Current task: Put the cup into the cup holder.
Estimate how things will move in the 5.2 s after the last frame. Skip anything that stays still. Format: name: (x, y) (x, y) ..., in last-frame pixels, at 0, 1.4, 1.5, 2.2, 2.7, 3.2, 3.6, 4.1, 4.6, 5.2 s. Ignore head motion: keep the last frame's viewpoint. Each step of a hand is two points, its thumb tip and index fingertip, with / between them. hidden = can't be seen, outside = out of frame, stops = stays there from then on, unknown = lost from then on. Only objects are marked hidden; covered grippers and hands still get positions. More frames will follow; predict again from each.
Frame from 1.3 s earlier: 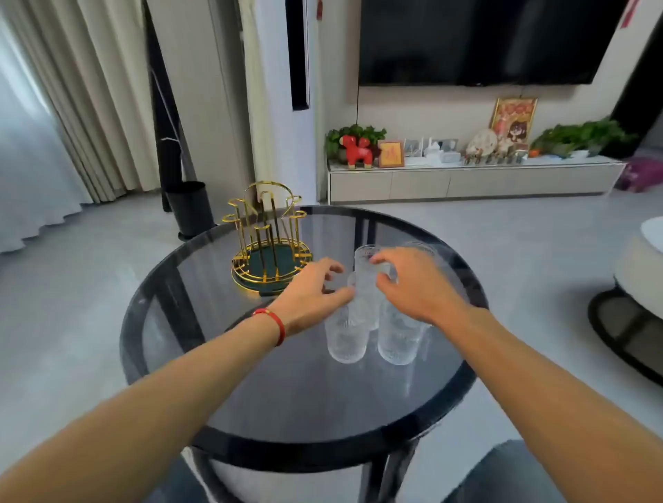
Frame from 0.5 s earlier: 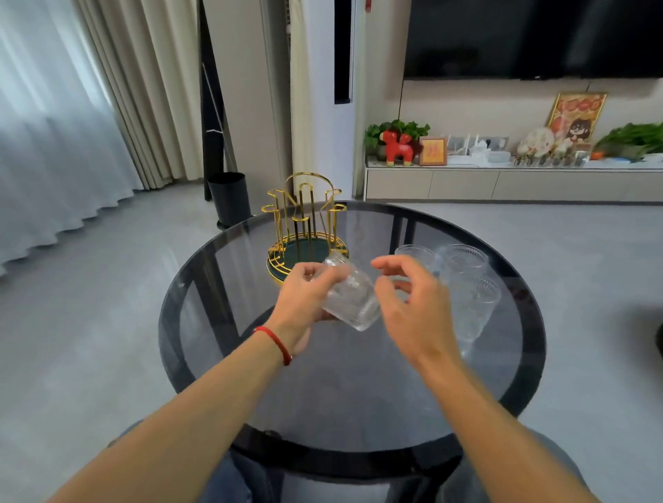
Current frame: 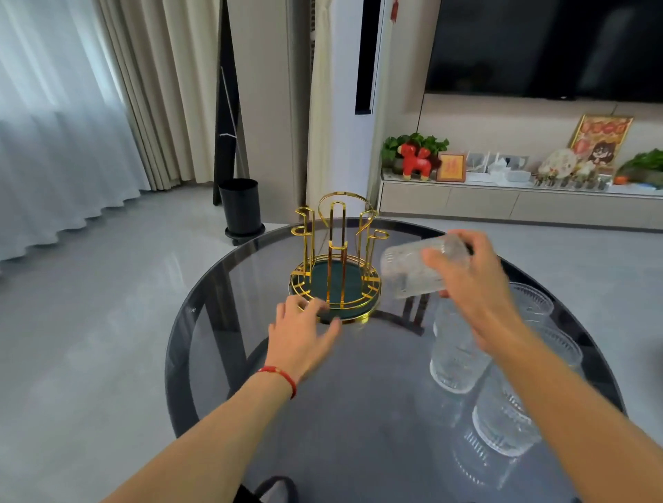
clear ribbed glass cup: (423, 267) (334, 222) (335, 221) stops
clear ribbed glass cup: (511, 411) (511, 411) (511, 411) (511, 411) (508, 403) (485, 399) (412, 332) (407, 298) (430, 193) (320, 170)
left hand: (343, 317)/(331, 307) (344, 336)/(339, 297) (345, 337)/(339, 298) (357, 357)/(344, 305) (465, 411)/(474, 367) (533, 448)/(485, 341) (413, 328)/(399, 304) (329, 295)/(337, 308) (346, 335)/(335, 294) (337, 325)/(331, 299)
right hand: (425, 247)/(444, 233) (341, 221)/(324, 204) (339, 219)/(323, 206) (442, 313)/(435, 286) (496, 417)/(546, 364) (495, 453)/(506, 353) (452, 347)/(446, 306) (416, 294)/(420, 263) (434, 169)/(457, 154) (318, 141)/(339, 130)

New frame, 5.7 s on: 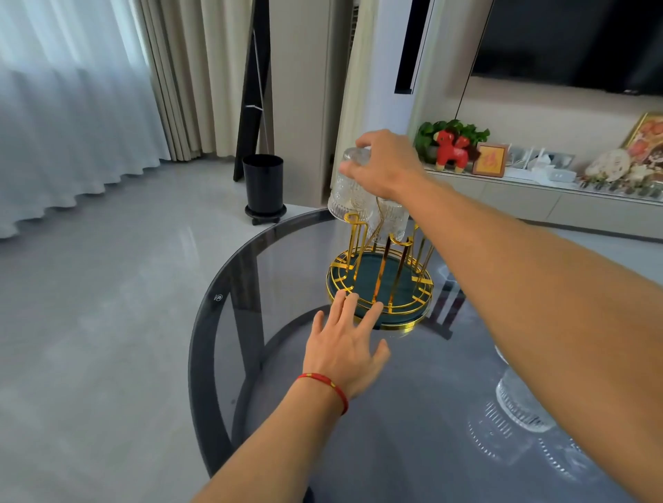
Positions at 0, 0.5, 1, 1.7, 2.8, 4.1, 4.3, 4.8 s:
clear ribbed glass cup: (354, 187) (352, 218) stops
clear ribbed glass cup: (526, 402) (526, 402) (526, 402) (526, 402) (498, 348) (447, 204) (442, 217) (440, 228)
left hand: (384, 334)/(379, 297) (384, 334)/(379, 296) (383, 343)/(384, 296) (499, 398)/(496, 340) (487, 336)/(478, 323) (421, 360)/(414, 315) stops
right hand: (341, 162)/(357, 151) (344, 208)/(352, 179) (398, 196)/(393, 161) (551, 391)/(575, 340) (534, 341)/(517, 313) (436, 192)/(453, 158) (436, 208)/(445, 172) (437, 232)/(436, 189)

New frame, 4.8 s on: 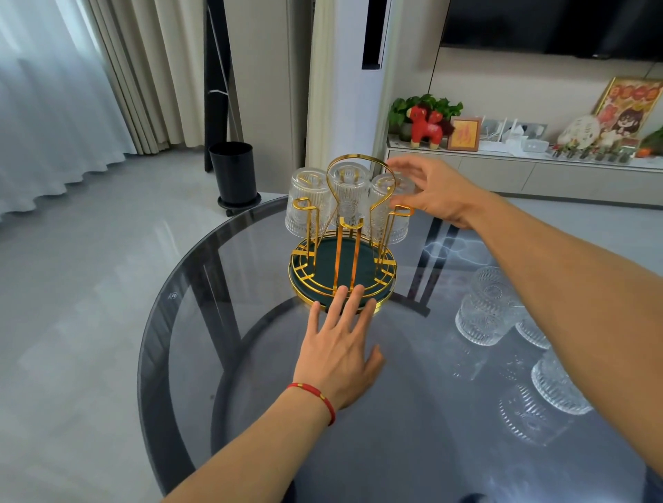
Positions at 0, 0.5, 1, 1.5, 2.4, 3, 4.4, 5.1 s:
clear ribbed glass cup: (488, 307) (488, 307) (485, 308) (421, 336) (327, 171) (304, 216) (306, 232) (306, 232)
clear ribbed glass cup: (565, 382) (565, 382) (565, 382) (565, 382) (565, 382) (565, 382) (595, 376) (454, 354)
left hand: (381, 341)/(373, 296) (412, 340)/(412, 291) (402, 341)/(392, 290) (455, 355)/(411, 292) (367, 333)/(359, 296) (358, 340)/(352, 297) (450, 384)/(452, 315) (465, 352)/(430, 295)
right hand: (392, 211)/(390, 167) (491, 292)/(496, 266) (475, 304)/(499, 271) (409, 383)/(415, 277) (330, 154)/(346, 101) (291, 203)/(309, 171) (566, 373)/(628, 336) (454, 374)/(470, 289)

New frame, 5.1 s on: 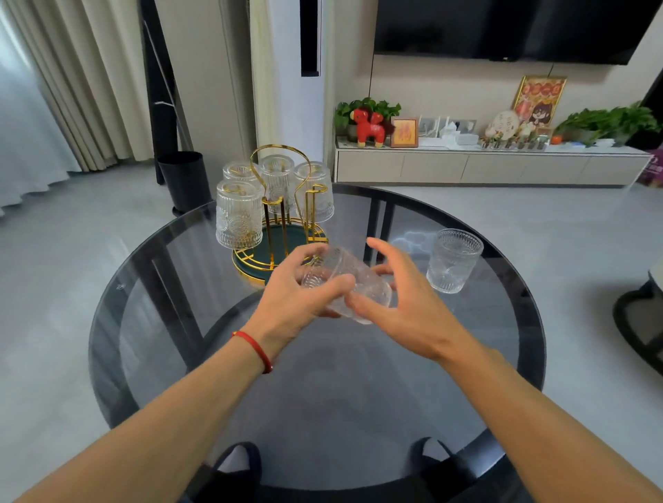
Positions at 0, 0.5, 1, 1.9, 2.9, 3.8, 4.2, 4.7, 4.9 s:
clear ribbed glass cup: (347, 284) (339, 228) (308, 175) (297, 209) stops
clear ribbed glass cup: (453, 260) (453, 260) (453, 260) (453, 260) (444, 257) (312, 229) (282, 190) (274, 210) (274, 221)
left hand: (356, 282)/(333, 247) (312, 266)/(310, 252) (311, 305)/(305, 263) (324, 314)/(317, 269) (365, 319)/(355, 260) (283, 230)/(298, 232) (305, 308)/(305, 275) (306, 318)/(314, 288) (305, 318)/(315, 293)
right hand: (346, 297)/(365, 240) (355, 230)/(372, 206) (319, 166)/(350, 133) (295, 207)/(327, 158) (425, 256)/(462, 247) (328, 218)/(332, 201) (276, 175)/(286, 144) (257, 193)/(275, 166) (255, 207)/(269, 184)

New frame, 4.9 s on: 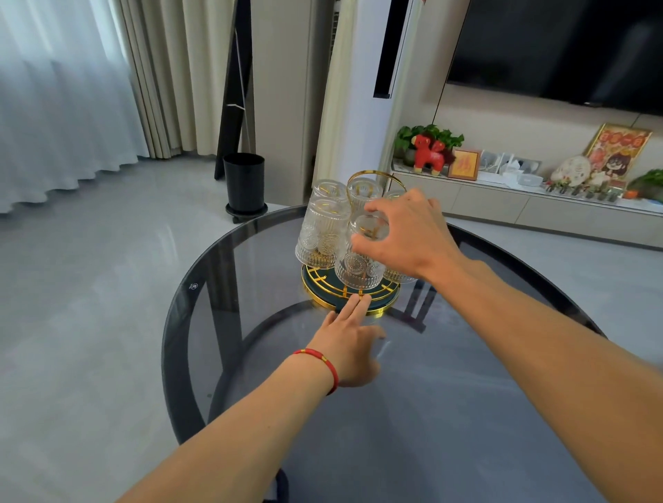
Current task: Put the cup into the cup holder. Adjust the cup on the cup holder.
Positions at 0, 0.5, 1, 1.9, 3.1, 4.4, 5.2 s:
clear ribbed glass cup: (396, 196) (396, 196) (396, 196) (396, 196) (407, 204) (414, 199) (397, 194)
clear ribbed glass cup: (397, 272) (397, 272) (397, 272) (427, 248) (415, 240) stops
left hand: (376, 358)/(385, 331) (384, 360)/(385, 310) (398, 351)/(388, 313) (394, 342)/(388, 323) (390, 341)/(384, 327) stops
right hand: (353, 235)/(363, 210) (383, 244)/(389, 216) (410, 261)/(411, 209) (426, 260)/(414, 219) (436, 166)/(411, 180) (430, 159)/(408, 177) (376, 130)/(359, 174)

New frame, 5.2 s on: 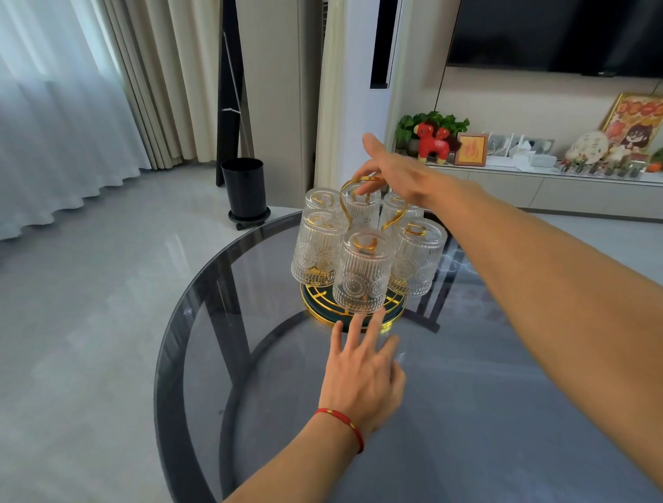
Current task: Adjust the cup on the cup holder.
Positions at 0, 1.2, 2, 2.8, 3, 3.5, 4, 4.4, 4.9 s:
clear ribbed glass cup: (360, 206) (354, 205) (330, 210) stops
right hand: (367, 133)/(354, 180) (348, 132)/(341, 181) (300, 157)/(314, 198) (301, 168)/(312, 191) (331, 180)/(338, 174) (306, 245)/(339, 207) (300, 239)/(335, 225) (299, 243)/(331, 233) (314, 243)/(337, 209)

